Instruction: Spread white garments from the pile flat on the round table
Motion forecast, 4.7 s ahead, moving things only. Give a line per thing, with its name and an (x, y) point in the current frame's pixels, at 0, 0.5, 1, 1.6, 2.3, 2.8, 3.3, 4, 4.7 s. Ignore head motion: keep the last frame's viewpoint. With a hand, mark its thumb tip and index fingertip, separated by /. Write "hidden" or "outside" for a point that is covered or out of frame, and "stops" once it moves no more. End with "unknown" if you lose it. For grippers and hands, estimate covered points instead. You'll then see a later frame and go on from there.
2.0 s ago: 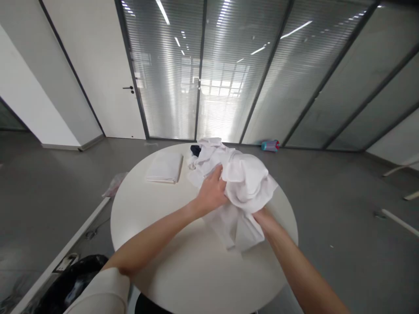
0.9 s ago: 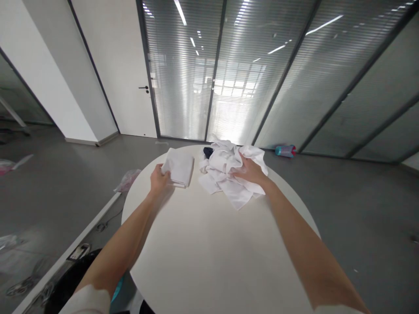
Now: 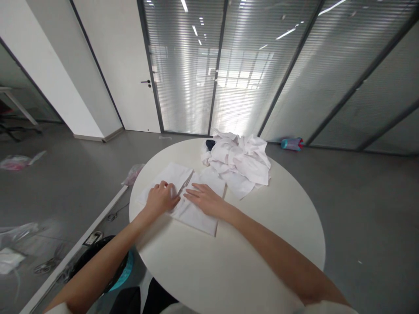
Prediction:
white shirt: (187, 195) (200, 201) (220, 211) (219, 207) (217, 228) (219, 225) (222, 227) (224, 230) (230, 238)
left hand: (177, 196)/(172, 188) (161, 172)/(160, 169) (168, 181)/(166, 182) (201, 206)/(204, 200) (185, 199)/(193, 192) (184, 181)/(187, 181) (199, 206)/(204, 208) (224, 219)/(233, 219) (216, 197)/(214, 196)
right hand: (197, 200)/(185, 197) (254, 207)/(244, 209) (287, 217)/(278, 216) (242, 176)/(240, 180) (204, 202)/(200, 189) (254, 166)/(254, 164) (314, 181)/(316, 182) (238, 211)/(231, 200) (400, 283)/(330, 256)

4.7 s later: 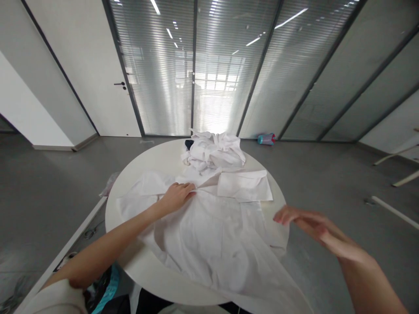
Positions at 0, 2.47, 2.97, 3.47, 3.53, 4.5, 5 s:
white shirt: (209, 229) (157, 207) (173, 198) (251, 99) (244, 79) (211, 149) (163, 151)
pile of white clothes: (213, 153) (213, 153) (213, 153) (213, 153) (213, 153) (210, 159) (164, 161)
right hand: (321, 233)/(284, 226) (199, 171)/(202, 165) (205, 161)/(215, 153) (251, 109)/(282, 92) (251, 101)/(278, 81) (227, 149)/(227, 149) (182, 150)/(183, 150)

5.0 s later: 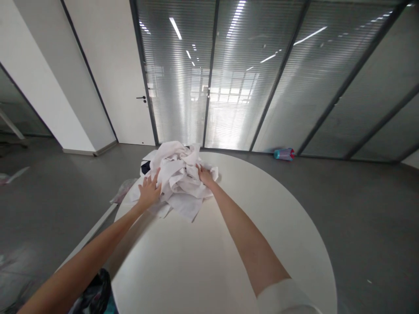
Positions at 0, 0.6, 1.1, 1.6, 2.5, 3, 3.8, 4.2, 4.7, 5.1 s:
white shirt: (177, 167) (166, 166) (166, 164) (163, 169) stops
pile of white clothes: (177, 178) (164, 176) (162, 174) (166, 178) stops
left hand: (161, 182)/(158, 170) (156, 188)/(150, 174) (161, 188)/(153, 175) (186, 209)/(184, 214) (199, 214)/(195, 220) (202, 213)/(196, 222) (204, 282)/(221, 244) unknown
right hand: (196, 166)/(197, 165) (191, 165)/(193, 161) (192, 163)/(189, 164) (242, 200)/(246, 208) (239, 202)/(241, 210) (239, 203)/(242, 211) (240, 287)/(226, 242) unknown

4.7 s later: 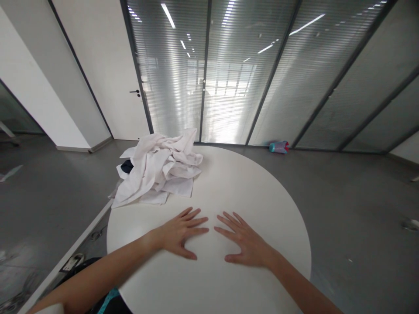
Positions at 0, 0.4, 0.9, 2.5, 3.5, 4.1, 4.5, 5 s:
white shirt: (155, 162) (155, 162) (155, 162) (233, 197) (208, 200) (221, 220) (236, 199) (221, 226)

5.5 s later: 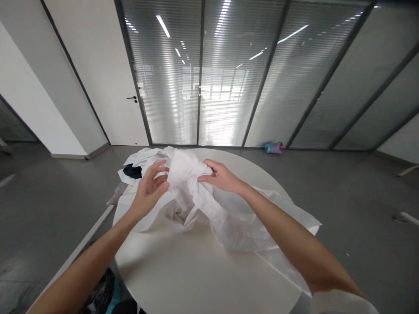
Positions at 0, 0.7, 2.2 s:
white shirt: (203, 201) (224, 188) (217, 216)
left hand: (172, 187)/(169, 165) (214, 192)/(210, 189) (160, 195)/(159, 195)
right hand: (197, 179)/(205, 176) (234, 162)/(244, 162) (255, 187)/(256, 186)

